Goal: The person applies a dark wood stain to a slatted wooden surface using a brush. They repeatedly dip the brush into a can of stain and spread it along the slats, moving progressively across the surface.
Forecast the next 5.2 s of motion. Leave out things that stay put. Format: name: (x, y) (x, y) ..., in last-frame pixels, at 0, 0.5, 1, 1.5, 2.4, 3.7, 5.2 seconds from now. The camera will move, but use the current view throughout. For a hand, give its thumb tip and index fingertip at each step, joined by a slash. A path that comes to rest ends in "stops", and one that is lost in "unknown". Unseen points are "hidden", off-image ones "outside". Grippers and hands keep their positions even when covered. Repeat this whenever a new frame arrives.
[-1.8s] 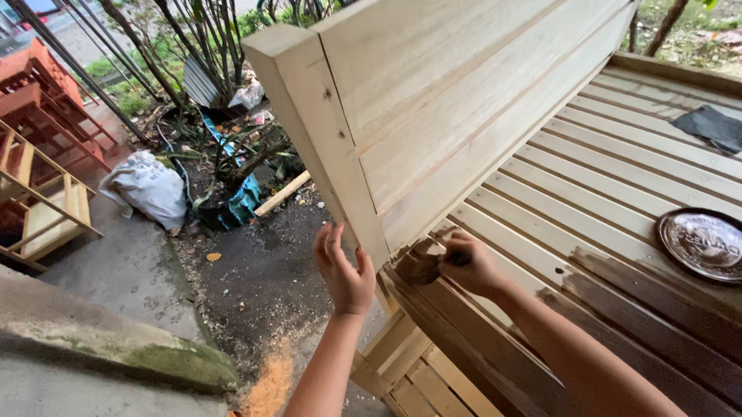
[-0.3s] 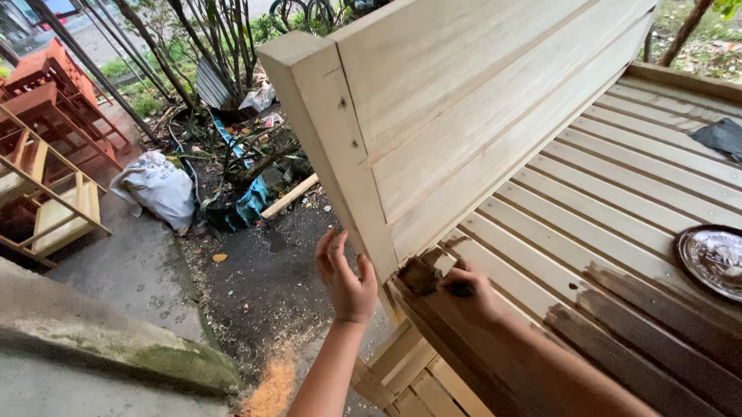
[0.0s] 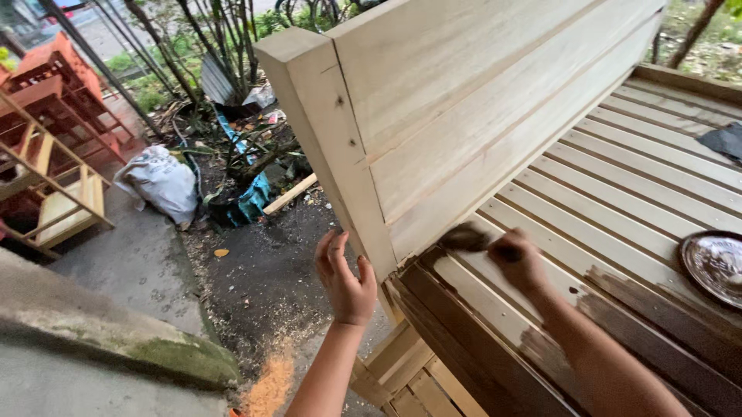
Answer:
stain-soaked paintbrush: (477, 241) (440, 268) (434, 270) (500, 210) (421, 265) (412, 275) (422, 275)
left hand: (359, 256)/(345, 233) (364, 254)/(348, 231) (364, 254)/(338, 232) (354, 256)/(327, 233) (348, 256)/(322, 234) (345, 255)/(320, 234) (368, 239)/(336, 218)
right hand: (487, 253)/(489, 251) (459, 270)/(462, 274) (447, 267)/(442, 267) (509, 208)/(513, 211) (448, 250)/(443, 255) (421, 275)/(419, 275) (445, 292)/(439, 285)

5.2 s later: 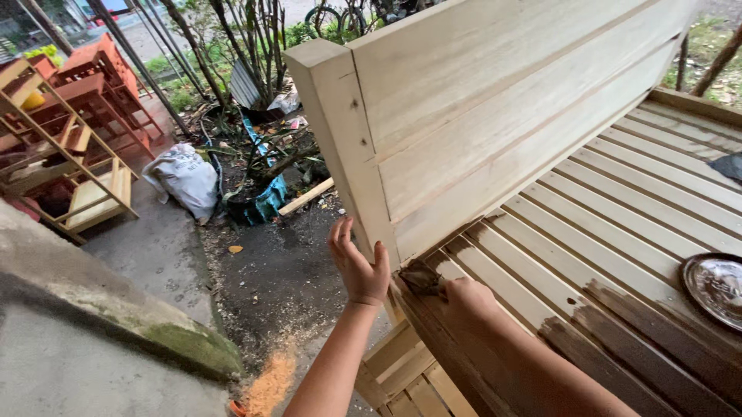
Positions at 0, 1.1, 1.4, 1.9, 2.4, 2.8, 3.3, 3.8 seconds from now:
stain-soaked paintbrush: (429, 283) (434, 263) (431, 268) (438, 269) (454, 249) (483, 240) (440, 269) (457, 290)
left hand: (378, 242)/(349, 219) (360, 243)/(331, 219) (358, 243)/(332, 221) (358, 244)/(331, 222) (345, 249)/(319, 226) (352, 242)/(327, 219) (371, 245)/(346, 221) (387, 241)/(361, 216)
right hand: (451, 301)/(445, 294) (446, 269)/(450, 275) (450, 273)/(456, 281) (468, 276)/(458, 272) (467, 269)/(473, 272) (503, 243)/(508, 252) (464, 283)/(467, 291) (485, 297)/(473, 290)

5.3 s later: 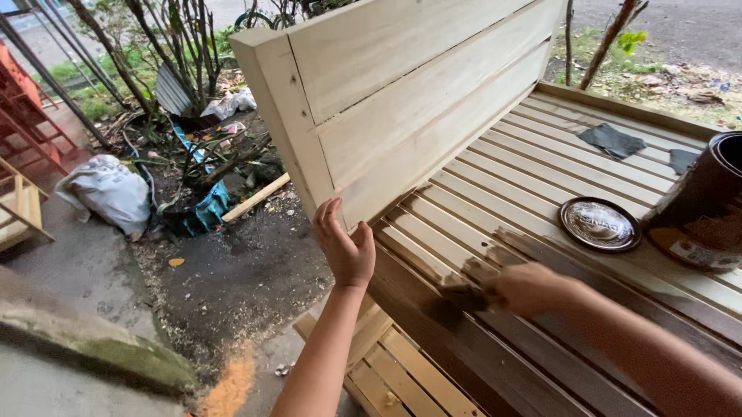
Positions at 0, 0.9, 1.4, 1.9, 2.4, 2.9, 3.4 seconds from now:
stain-soaked paintbrush: (471, 297) (445, 294) (454, 279) (385, 237) (473, 315) (376, 241) (467, 303)
left hand: (360, 220)/(336, 197) (341, 223)/(318, 201) (325, 224)/(303, 204) (304, 226)/(281, 205) (346, 223)/(323, 202) (314, 230)/(292, 209) (351, 223)/(331, 203)
right hand: (493, 302)/(489, 299) (483, 295)/(480, 296) (438, 250)/(443, 248) (397, 226)/(406, 224) (502, 312)/(493, 316) (397, 244)/(400, 248) (483, 289)/(492, 292)

